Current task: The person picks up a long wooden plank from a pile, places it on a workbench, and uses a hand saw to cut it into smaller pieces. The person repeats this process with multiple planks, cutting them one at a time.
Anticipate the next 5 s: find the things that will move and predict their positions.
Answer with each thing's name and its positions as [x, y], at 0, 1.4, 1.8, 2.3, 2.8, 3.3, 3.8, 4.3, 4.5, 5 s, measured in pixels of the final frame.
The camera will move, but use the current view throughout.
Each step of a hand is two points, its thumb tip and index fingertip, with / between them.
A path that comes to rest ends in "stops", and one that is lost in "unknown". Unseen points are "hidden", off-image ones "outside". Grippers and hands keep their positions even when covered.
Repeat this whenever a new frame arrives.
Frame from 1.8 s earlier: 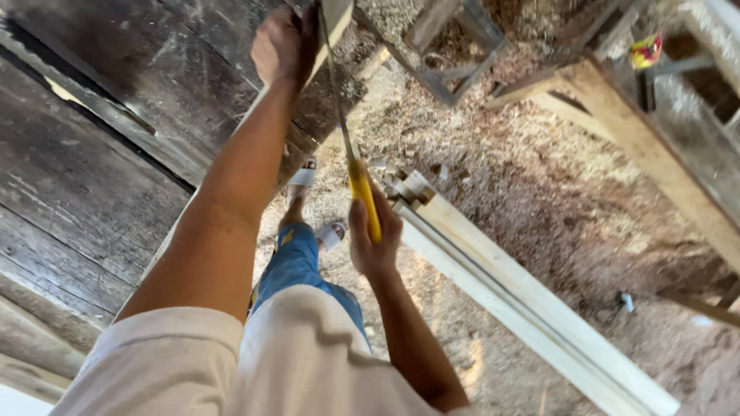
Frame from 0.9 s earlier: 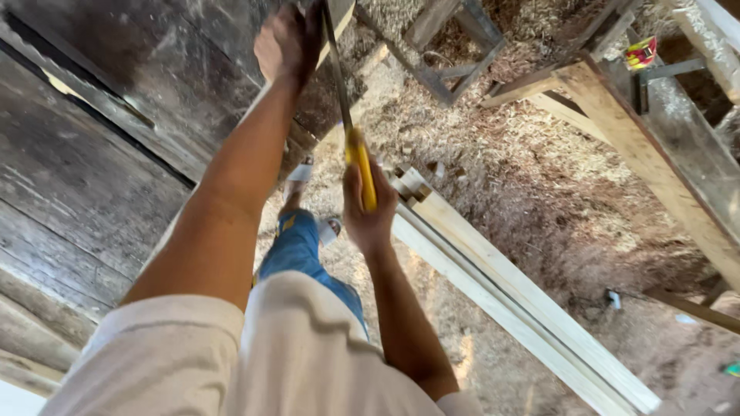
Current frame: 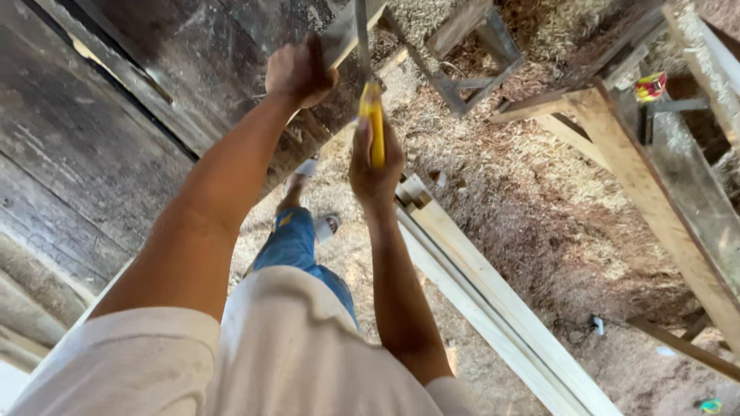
hand saw with yellow handle: [367, 79] [372, 92] [375, 178] [373, 97] [375, 77] [370, 126] [373, 184] [368, 168] [370, 130] [370, 169]
long pale wooden plank: [341, 35] [340, 41] [346, 26] [299, 109] [293, 113] [338, 38] [342, 35] [345, 26] [344, 36] [344, 26]
left hand: [333, 71]/[312, 49] [334, 61]/[319, 34] [333, 62]/[321, 35] [334, 71]/[321, 43] [328, 66]/[319, 39] [328, 64]/[323, 35] [330, 61]/[318, 39] [331, 60]/[316, 32] [325, 64]/[327, 35] [328, 60]/[318, 40]
right hand: [365, 126]/[367, 115] [370, 141]/[374, 126] [385, 265]/[392, 241] [368, 139]/[369, 127] [361, 96]/[364, 88] [374, 159]/[380, 143] [377, 232]/[385, 211] [370, 213]/[380, 193] [372, 166]/[376, 147] [376, 239]/[386, 217]

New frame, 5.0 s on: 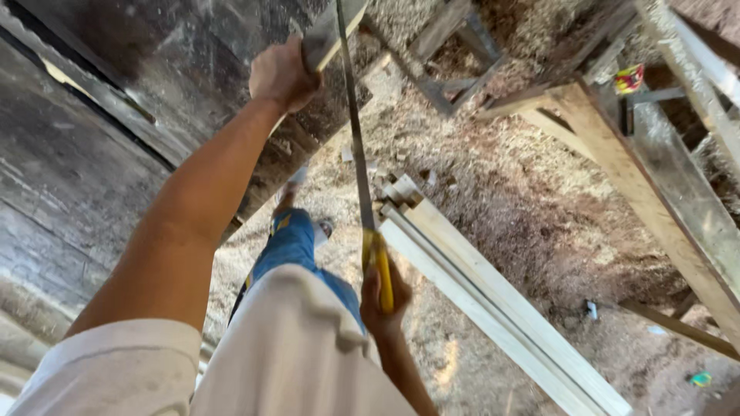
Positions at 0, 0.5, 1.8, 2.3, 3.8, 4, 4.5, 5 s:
hand saw with yellow handle: [362, 179] [358, 168] [343, 27] [347, 85] [345, 57] [352, 203] [346, 119] [349, 163]
long pale wooden plank: [326, 37] [325, 38] [314, 55] [319, 62] [266, 130] [319, 46] [264, 132] [261, 135]
left hand: [312, 71]/[300, 52] [315, 74]/[301, 47] [307, 83]/[297, 54] [311, 89]/[299, 63] [304, 75]/[292, 45] [309, 79]/[290, 54] [306, 82]/[288, 53] [306, 76]/[289, 47]
right hand: [373, 249]/[381, 226] [364, 216]/[375, 193] [328, 60]/[330, 57] [343, 127]/[343, 128] [326, 79]/[335, 63] [356, 253]/[369, 229] [336, 148]/[353, 127] [324, 32]/[341, 16]

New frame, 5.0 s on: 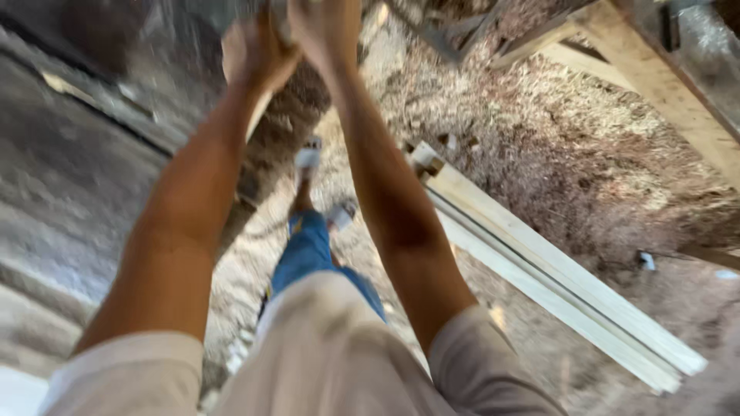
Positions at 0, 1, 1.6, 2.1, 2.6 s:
hand saw with yellow handle: [349, 125] [366, 209] [359, 196] [347, 126] hidden
long pale wooden plank: [259, 113] [251, 122] [241, 132] [217, 177] [208, 190]
right hand: outside [363, 242]/[381, 212] [365, 262]/[382, 233] [336, 163]/[357, 133] [287, 20]/outside

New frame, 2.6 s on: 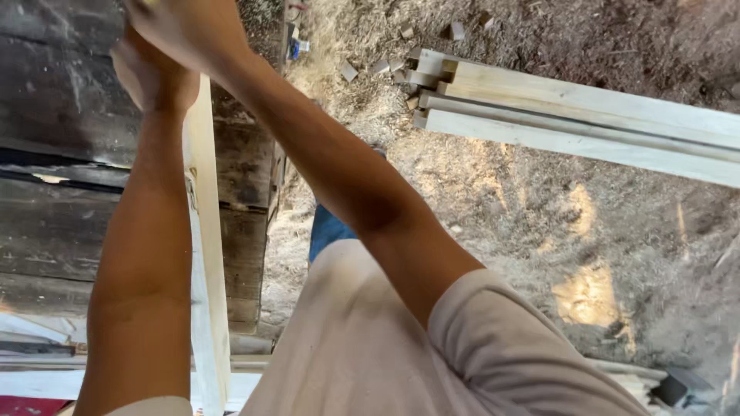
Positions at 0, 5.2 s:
left hand: [187, 35]/[149, 20] [183, 40]/[164, 39]
right hand: [155, 16]/outside [206, 49]/outside

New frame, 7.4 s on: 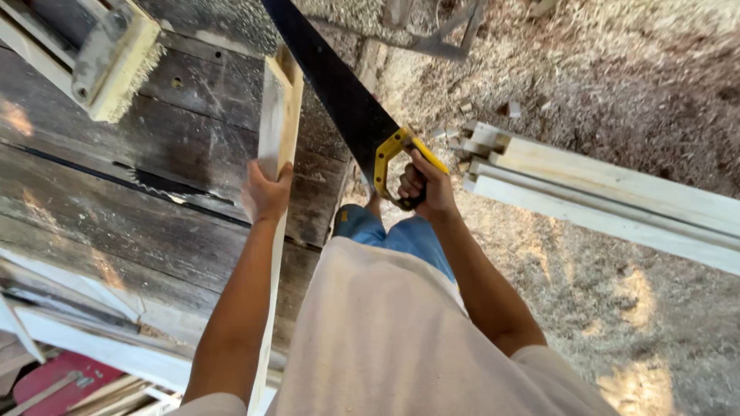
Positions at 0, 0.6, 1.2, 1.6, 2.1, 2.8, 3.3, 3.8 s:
hand saw with yellow handle: [353, 110] [309, 126] [301, 113] [453, 170] [480, 246] [471, 215] [453, 227] [468, 247]
long pale wooden plank: [275, 231] [280, 235] [281, 243] [281, 222] [276, 273] [281, 290] [280, 236] [247, 209]
left hand: [291, 164]/[264, 162] [290, 167]/[262, 173] [295, 167]/[269, 171] [296, 178]/[269, 165] [295, 270]/[275, 251] [303, 275]/[277, 256] [299, 253]/[273, 242] [244, 171]/[196, 168]
right hand: [418, 151]/[406, 147] [331, 181]/[336, 152] [312, 148]/[314, 124] [466, 223]/[464, 226] [499, 248]/[496, 258] [491, 214]/[493, 222] [472, 223]/[474, 232] [486, 248]/[486, 255]

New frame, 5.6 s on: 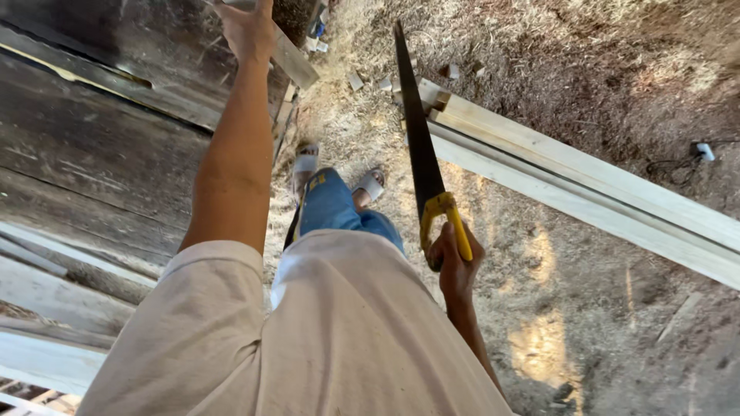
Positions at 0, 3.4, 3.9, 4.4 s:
hand saw with yellow handle: [424, 162] [321, 125] [324, 80] [320, 105]
long pale wooden plank: [283, 52] hidden hidden [313, 42]
right hand: [448, 223]/[439, 231] [331, 186]/[336, 169] [327, 117]/[327, 111] [326, 148]/[331, 137]

